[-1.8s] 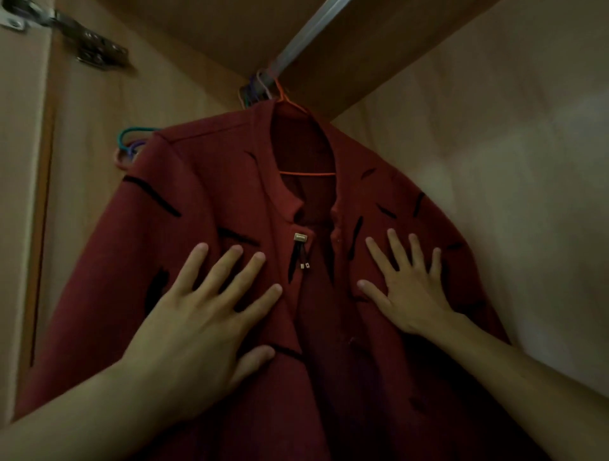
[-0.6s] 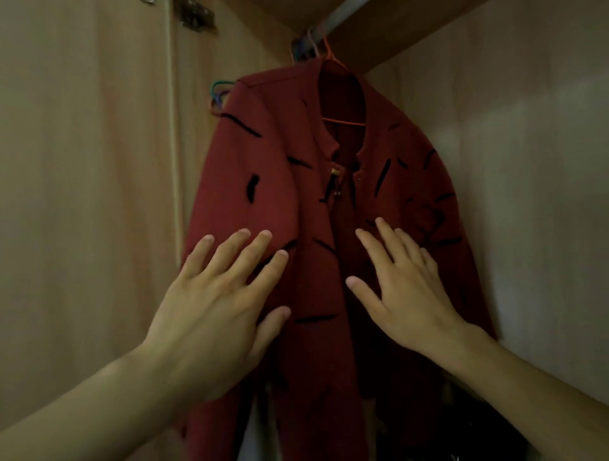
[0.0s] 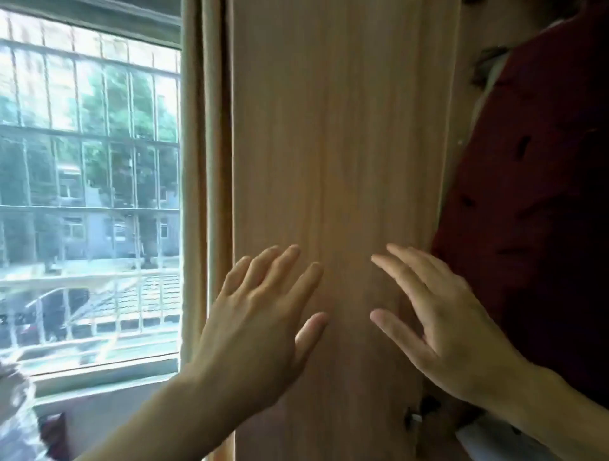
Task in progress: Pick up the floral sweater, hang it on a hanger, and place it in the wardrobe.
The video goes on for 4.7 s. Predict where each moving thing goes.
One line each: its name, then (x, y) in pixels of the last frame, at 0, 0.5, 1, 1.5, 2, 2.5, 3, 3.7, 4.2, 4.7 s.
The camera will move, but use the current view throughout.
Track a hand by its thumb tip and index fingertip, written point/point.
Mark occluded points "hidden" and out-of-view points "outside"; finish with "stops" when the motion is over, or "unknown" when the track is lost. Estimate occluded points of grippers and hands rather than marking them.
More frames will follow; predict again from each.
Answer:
left hand: (322, 317)/(313, 270) (39, 416)/(34, 359) outside unknown
right hand: (376, 308)/(375, 252) (108, 399)/(117, 325) outside unknown

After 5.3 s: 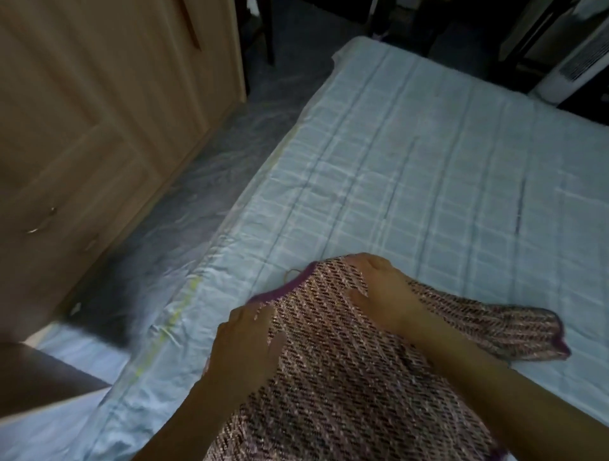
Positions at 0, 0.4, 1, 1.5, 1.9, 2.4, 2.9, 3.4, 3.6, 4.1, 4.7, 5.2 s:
tweed sweater with purple trim: (343, 380) (327, 359) (327, 375) (323, 373) (355, 365) outside hidden hidden hidden hidden hidden hidden
pink clothes hanger: (292, 274) (288, 276) (289, 289) (292, 279) (328, 260) outside hidden hidden hidden hidden hidden hidden
left hand: (285, 328)/(273, 301) (269, 320)/(256, 289) (270, 346)/(265, 327) (265, 328)/(264, 317) (291, 313)/(289, 290) outside/(448, 409) unknown
right hand: (349, 288)/(349, 258) (336, 293)/(327, 259) (337, 318)/(336, 286) (346, 310)/(343, 290) (393, 295)/(392, 271) outside unknown

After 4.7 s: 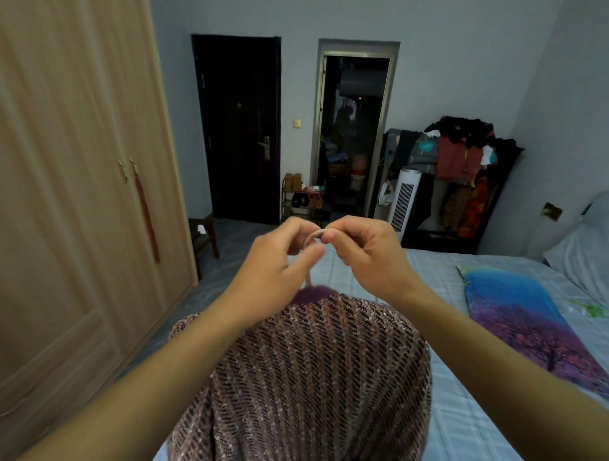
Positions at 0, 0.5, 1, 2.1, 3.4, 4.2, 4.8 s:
tweed sweater with purple trim: (309, 385) (317, 398) (308, 401) (299, 401) (303, 384) (306, 387) (297, 385)
pink clothes hanger: (308, 276) (312, 287) (301, 278) (297, 278) (285, 263) (292, 263) (270, 261)
left hand: (321, 242)/(324, 236) (326, 237)/(327, 250) (329, 235)/(307, 247) (319, 222)/(298, 237) (240, 306)/(244, 293) (254, 297)/(251, 296) (236, 298)/(233, 296)
right hand: (328, 230)/(322, 240) (353, 282)/(353, 265) (365, 331)/(376, 331) (383, 316)/(378, 291) (374, 303)/(374, 300) (387, 300)/(387, 297) (409, 326)/(404, 320)

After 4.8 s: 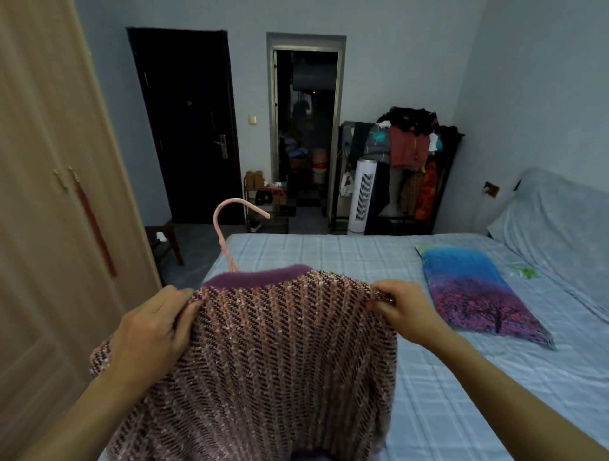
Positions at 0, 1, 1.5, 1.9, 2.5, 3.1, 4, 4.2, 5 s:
tweed sweater with purple trim: (266, 375) (257, 370) (248, 359) (242, 427) hidden hidden hidden hidden hidden
pink clothes hanger: (229, 259) (245, 253) (259, 234) (234, 273) hidden hidden hidden hidden hidden
left hand: (196, 299)/(194, 298) (206, 291)/(204, 292) (174, 291)/(176, 284) (139, 346)/(133, 337) unknown
right hand: (368, 304)/(363, 299) (305, 275)/(301, 270) (311, 261)/(308, 258) (295, 299)/(291, 294) outside unknown

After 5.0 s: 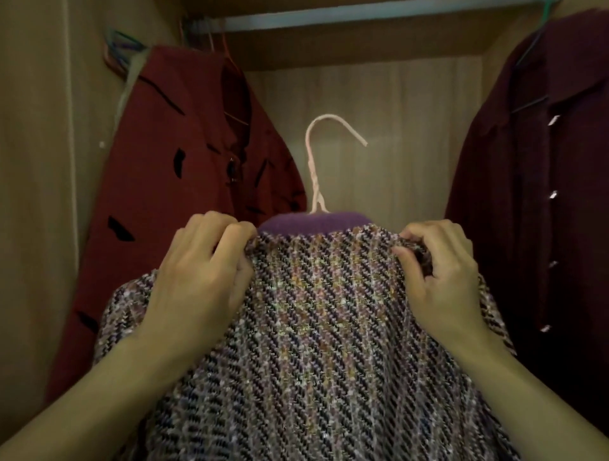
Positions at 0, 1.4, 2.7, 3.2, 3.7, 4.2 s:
tweed sweater with purple trim: (319, 356) (251, 147) (226, 184) (226, 201) (220, 201) (238, 214)
pink clothes hanger: (317, 198) (261, 42) (235, 52) stops
left hand: (235, 249)/(246, 229) (231, 68)/(229, 59) (236, 206)/(246, 160) (247, 241)/(242, 201) (212, 276)/(221, 233) (239, 264)/(240, 221)
right hand: (400, 246)/(402, 239) (296, 90)/(296, 87) (245, 189)/(262, 156) (254, 226)/(262, 196) (261, 249)/(268, 212) (280, 246)/(283, 212)

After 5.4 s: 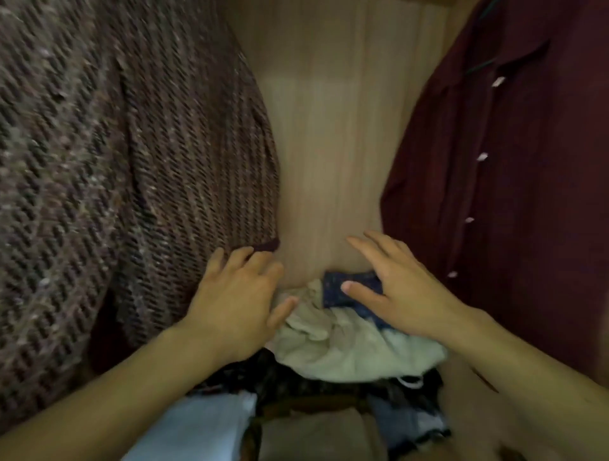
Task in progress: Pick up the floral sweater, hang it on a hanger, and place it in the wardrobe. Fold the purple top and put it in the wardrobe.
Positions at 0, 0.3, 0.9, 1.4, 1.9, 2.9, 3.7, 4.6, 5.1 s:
left hand: (298, 297)/(282, 272) (420, 358)/(386, 320) unknown
right hand: (342, 280)/(347, 232) (480, 390)/(476, 309) unknown

